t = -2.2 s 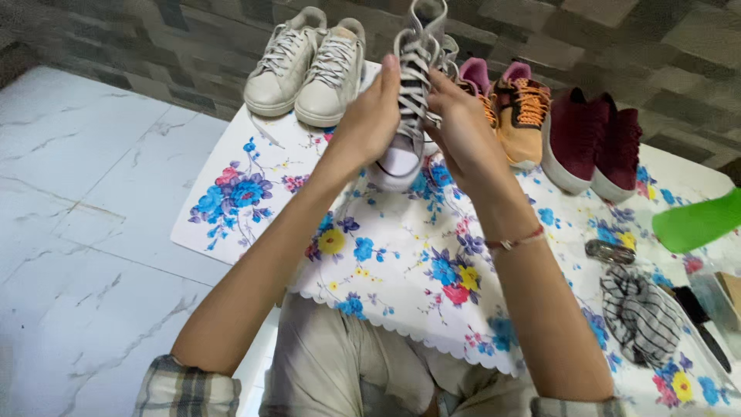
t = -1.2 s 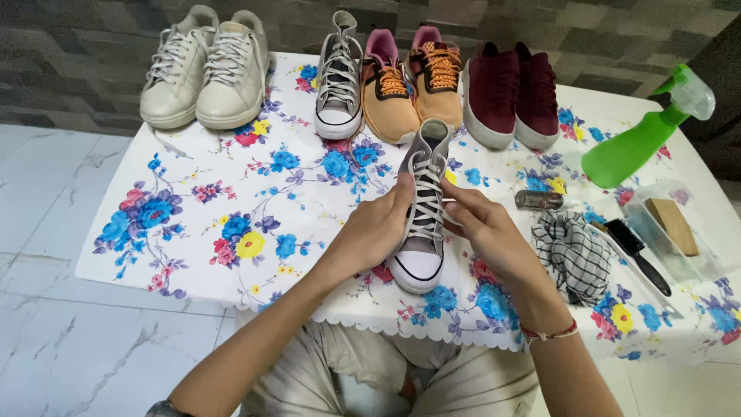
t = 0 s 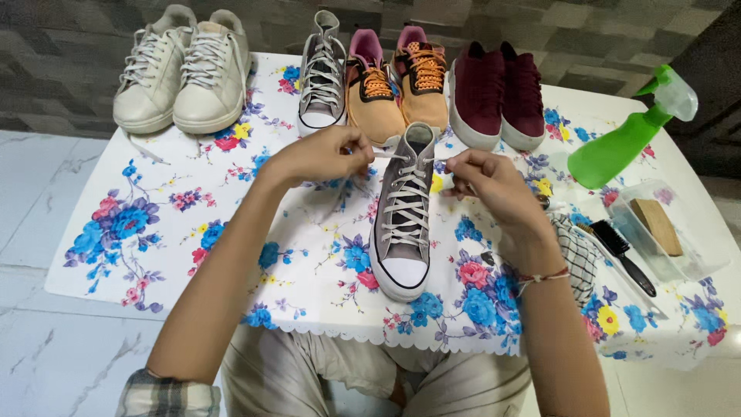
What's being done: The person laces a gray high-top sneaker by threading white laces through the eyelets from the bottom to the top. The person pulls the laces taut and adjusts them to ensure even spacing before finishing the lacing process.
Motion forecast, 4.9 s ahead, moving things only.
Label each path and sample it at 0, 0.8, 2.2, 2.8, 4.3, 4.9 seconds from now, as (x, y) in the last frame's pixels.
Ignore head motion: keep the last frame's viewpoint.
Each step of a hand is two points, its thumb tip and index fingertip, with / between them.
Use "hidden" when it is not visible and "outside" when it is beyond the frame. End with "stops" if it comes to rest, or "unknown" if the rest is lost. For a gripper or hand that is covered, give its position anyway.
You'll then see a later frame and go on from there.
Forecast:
small clear spray bottle: (529, 199) (529, 199) (523, 201) (542, 183) (536, 186) (536, 186)
left hand: (372, 159)/(372, 163) (381, 175)/(382, 173) (391, 148)/(394, 149) (389, 152)/(395, 150) (400, 148)/(414, 143) (387, 154)/(392, 151)
right hand: (448, 163)/(443, 173) (437, 175)/(426, 178) (532, 215)/(537, 196) (540, 193)/(555, 173) (434, 151)/(420, 148) (441, 156)/(432, 162)

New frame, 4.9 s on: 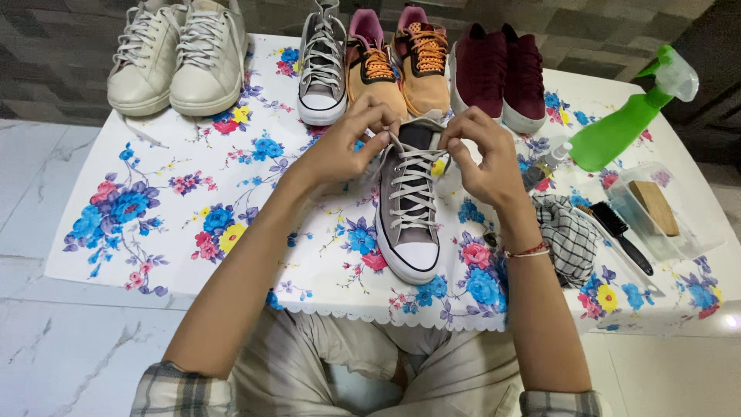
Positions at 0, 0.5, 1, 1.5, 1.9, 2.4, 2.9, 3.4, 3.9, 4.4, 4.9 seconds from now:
right hand: (447, 138)/(437, 144) (418, 135)/(419, 148) (418, 141)/(421, 140) (439, 131)/(432, 122) (428, 133)/(425, 131) (461, 134)/(458, 140) (399, 150)/(403, 122) (443, 115)/(399, 132) (407, 140)/(413, 126) (477, 134)/(481, 123) (475, 130)/(477, 121)

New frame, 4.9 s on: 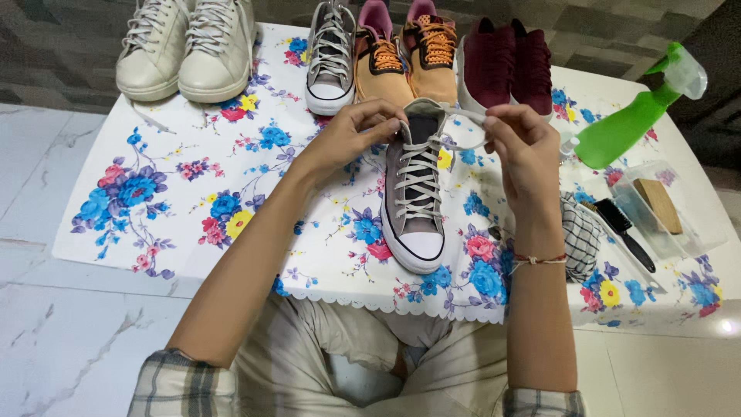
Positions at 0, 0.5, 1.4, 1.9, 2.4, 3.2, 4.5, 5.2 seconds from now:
left hand: (400, 123)/(409, 116) (409, 114)/(411, 93) (333, 114)/(331, 120) (411, 117)/(406, 120) (430, 144)/(436, 132) (415, 129)/(419, 118) (391, 99)/(389, 93) (352, 128)/(354, 114)
right hand: (484, 122)/(487, 113) (446, 117)/(455, 102) (465, 121)/(451, 125) (463, 117)/(450, 129) (436, 130)/(438, 131) (453, 131)/(446, 136) stops

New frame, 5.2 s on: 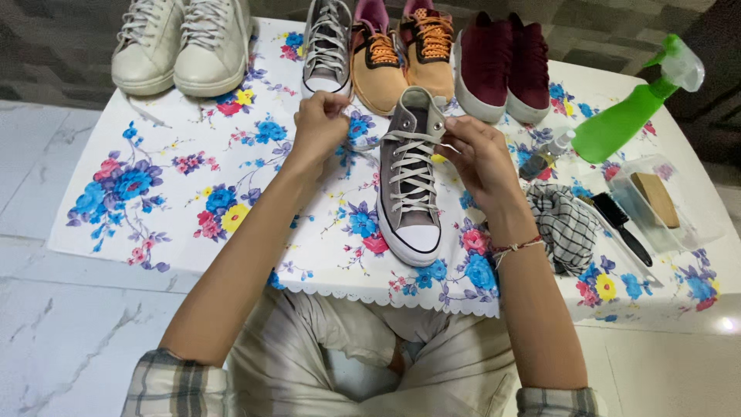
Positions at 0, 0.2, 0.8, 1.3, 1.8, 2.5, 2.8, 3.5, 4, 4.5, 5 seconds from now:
left hand: (346, 122)/(349, 107) (373, 98)/(372, 93) (404, 126)/(403, 119) (381, 118)/(401, 112) (313, 108)/(322, 83) (337, 103)/(350, 91) (349, 107)/(360, 97) (407, 144)/(407, 131) (414, 137)/(394, 134) (391, 113)/(392, 120) (393, 113)/(390, 119)
right hand: (448, 122)/(444, 127) (447, 121)/(444, 127) (452, 114)/(438, 127) (433, 132)/(433, 126) (385, 144)/(394, 123) (472, 86)/(464, 83) (481, 113)/(478, 113) (427, 124)/(432, 126) (432, 124)/(436, 123) (442, 115)/(459, 97) (408, 125)/(399, 124)

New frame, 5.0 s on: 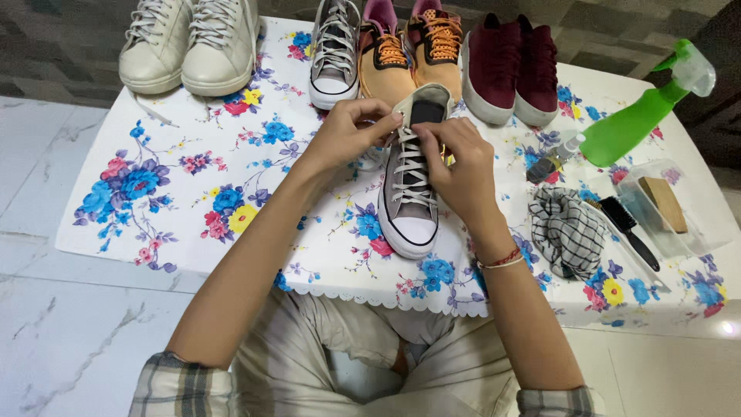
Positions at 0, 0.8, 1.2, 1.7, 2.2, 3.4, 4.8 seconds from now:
left hand: (403, 116)/(400, 121) (401, 120)/(401, 122) (395, 118)/(399, 123) (396, 120)/(399, 124) (398, 122)/(399, 124) (398, 121)/(398, 125) (438, 136)/(437, 135)
right hand: (419, 129)/(410, 127) (416, 130)/(417, 123) (434, 130)/(440, 121) (462, 129)/(460, 120) (405, 131)/(399, 122) (473, 146)/(469, 144) (453, 133)/(447, 139)

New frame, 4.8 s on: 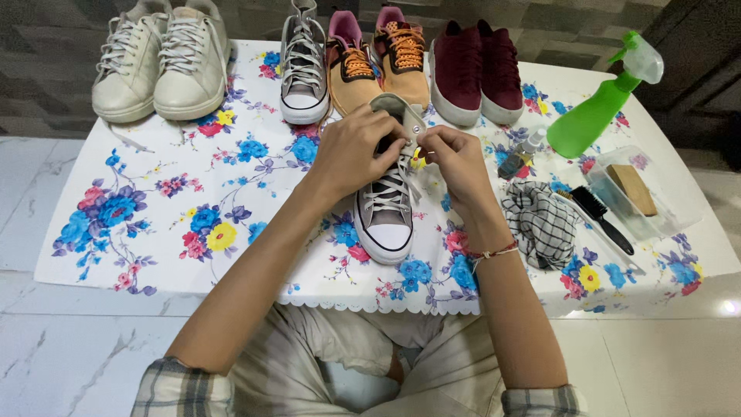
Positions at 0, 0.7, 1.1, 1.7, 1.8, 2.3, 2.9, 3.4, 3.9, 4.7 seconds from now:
left hand: (403, 141)/(402, 140) (343, 127)/(346, 121) (411, 145)/(410, 136) (345, 110)/(346, 100) (334, 118)/(336, 109) (312, 131)/(310, 113) (344, 103)/(358, 129) (265, 96)/(291, 105) (264, 96)/(290, 107) (271, 95)/(300, 107)
right hand: (419, 137)/(414, 143) (425, 138)/(420, 141) (422, 138)/(417, 143) (426, 140)/(420, 142) (426, 140)/(418, 142) (426, 137)/(420, 140) (421, 134)/(418, 138) (393, 121)/(399, 109) (354, 138)/(355, 134) (441, 115)/(441, 103)

